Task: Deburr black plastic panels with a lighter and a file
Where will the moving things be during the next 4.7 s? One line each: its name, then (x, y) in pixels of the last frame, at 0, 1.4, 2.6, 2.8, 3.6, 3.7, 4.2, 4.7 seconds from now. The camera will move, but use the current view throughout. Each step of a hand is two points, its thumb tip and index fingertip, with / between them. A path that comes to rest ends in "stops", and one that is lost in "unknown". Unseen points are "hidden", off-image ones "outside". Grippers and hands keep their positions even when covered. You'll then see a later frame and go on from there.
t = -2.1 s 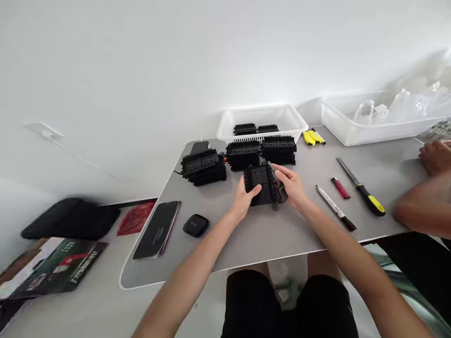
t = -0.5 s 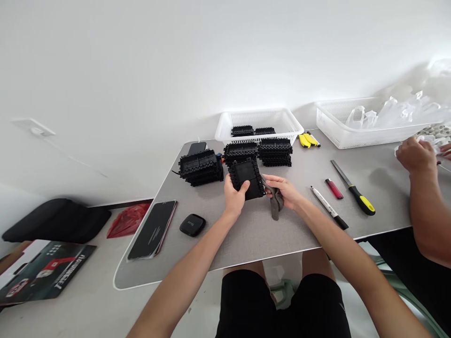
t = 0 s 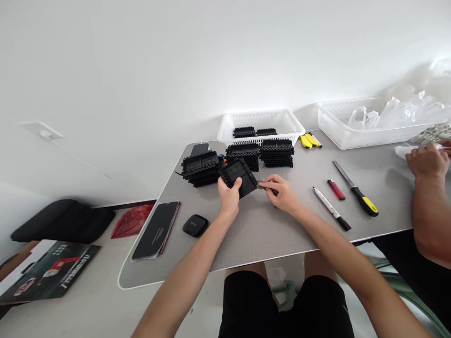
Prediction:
black plastic panel: (239, 177) (262, 195) (248, 180) (248, 182) (257, 189) (250, 184) (256, 188) (244, 183)
gray cloth-wrapped scraper blade: (271, 190) (270, 185) (258, 205) (272, 189) (276, 181) (270, 187) (279, 179) (268, 189)
left hand: (240, 177)/(231, 173) (255, 180)/(270, 182) (238, 173)/(252, 180) (239, 172)/(255, 178) (257, 181)/(253, 176) (251, 178)/(248, 175) (256, 180)/(254, 177) (245, 176)/(242, 174)
right hand: (269, 189)/(258, 187) (266, 183)/(256, 175) (254, 206)/(241, 204) (266, 189)/(255, 185) (272, 181)/(263, 171) (268, 185)/(257, 177) (277, 179)/(267, 171) (267, 193)/(256, 188)

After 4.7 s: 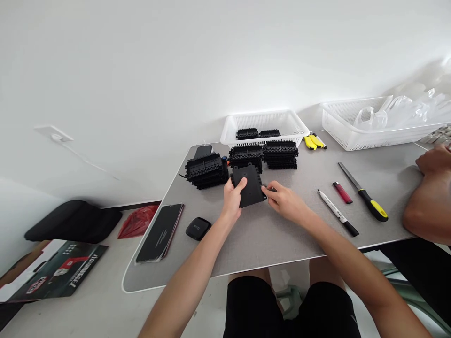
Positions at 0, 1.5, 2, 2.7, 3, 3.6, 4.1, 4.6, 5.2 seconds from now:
black plastic panel: (248, 185) (257, 188) (264, 191) (266, 193) (266, 194) (267, 195) (261, 189) (257, 186) (249, 180)
gray cloth-wrapped scraper blade: (272, 192) (280, 187) (280, 183) (277, 178) (293, 173) (273, 189) (273, 190) (274, 191) (277, 195)
left hand: (249, 178)/(246, 176) (240, 178)/(248, 174) (245, 180)/(259, 176) (261, 185)/(263, 180) (261, 184)/(262, 182) (247, 180)/(261, 178) (239, 177)/(260, 175) (231, 174)/(254, 172) (228, 173)/(245, 170)
right hand: (271, 196)/(260, 190) (277, 186)/(266, 181) (276, 183)/(267, 177) (276, 181)/(265, 173) (288, 174)/(281, 164) (273, 185)/(262, 178) (269, 191)/(256, 185) (269, 194)/(256, 191) (273, 194)/(262, 194)

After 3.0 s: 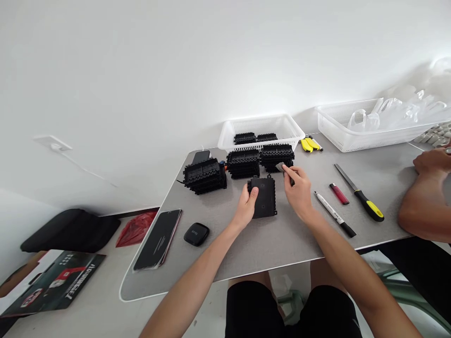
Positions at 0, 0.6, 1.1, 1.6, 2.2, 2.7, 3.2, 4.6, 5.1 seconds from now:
black plastic panel: (263, 197) (264, 199) (258, 193) (254, 190) (246, 184) (242, 182) (264, 193) (267, 193) (257, 188)
gray cloth-wrapped scraper blade: (289, 177) (270, 192) (270, 193) (271, 194) (274, 198) (278, 188) (290, 204) (278, 185) (269, 194)
left hand: (258, 187)/(259, 185) (244, 184)/(259, 182) (236, 181)/(257, 179) (228, 179)/(251, 176) (226, 178)/(242, 174) (243, 183)/(236, 174) (253, 197)/(260, 202) (256, 189)/(274, 186) (246, 184)/(266, 183)
right hand: (284, 177)/(277, 167) (270, 188)/(259, 182) (266, 195)/(254, 189) (266, 198)/(253, 195) (270, 197)/(259, 198) (277, 190)/(268, 188) (274, 180)/(272, 183) (275, 182)/(268, 175) (267, 192)/(260, 189)

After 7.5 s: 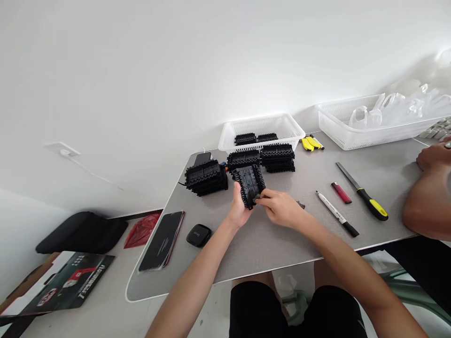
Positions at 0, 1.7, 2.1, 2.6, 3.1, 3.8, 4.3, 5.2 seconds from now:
black plastic panel: (250, 185) (257, 187) (257, 185) (265, 188) stops
gray cloth-wrapped scraper blade: (271, 200) (316, 181) stops
white marker with black cap: (337, 213) (327, 212) (295, 167) (305, 176) (286, 188) (284, 190) (285, 188) (287, 196)
left hand: (237, 180)/(255, 182) (242, 182)/(257, 179) (247, 185)/(248, 179) (261, 191)/(260, 186) stops
right hand: (266, 203)/(255, 203) (321, 203)/(324, 197) (303, 157)/(299, 157) (289, 177)/(281, 182) (272, 196)/(278, 197) (272, 197)/(276, 200) (272, 196)/(278, 200) (272, 195)/(271, 195)

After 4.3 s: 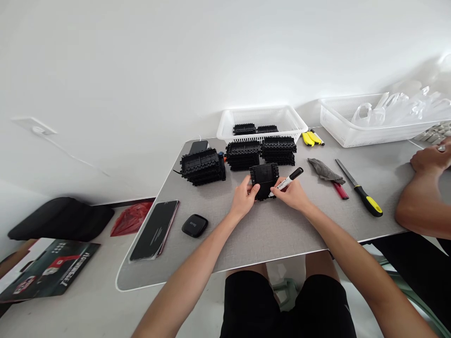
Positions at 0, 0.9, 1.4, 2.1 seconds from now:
black plastic panel: (264, 180) (263, 183) (267, 185) (271, 187)
white marker with black cap: (286, 182) (288, 189) (294, 190) (293, 188)
right hand: (271, 189)/(277, 193) (272, 188)/(271, 189) (277, 182)/(275, 181) (281, 180)/(276, 175)

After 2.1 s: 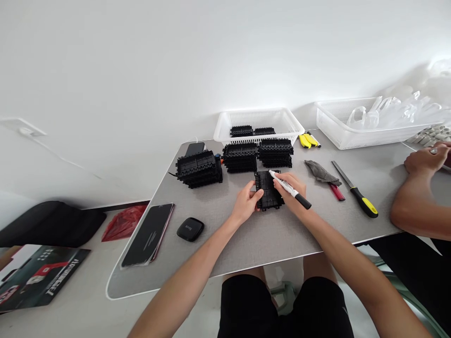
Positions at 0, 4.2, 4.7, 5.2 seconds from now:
black plastic panel: (268, 189) (264, 126) stops
white marker with black cap: (290, 190) (343, 168) stops
left hand: (265, 189)/(262, 188) (234, 216)/(233, 212) (238, 214)/(237, 211) (252, 214)/(251, 213)

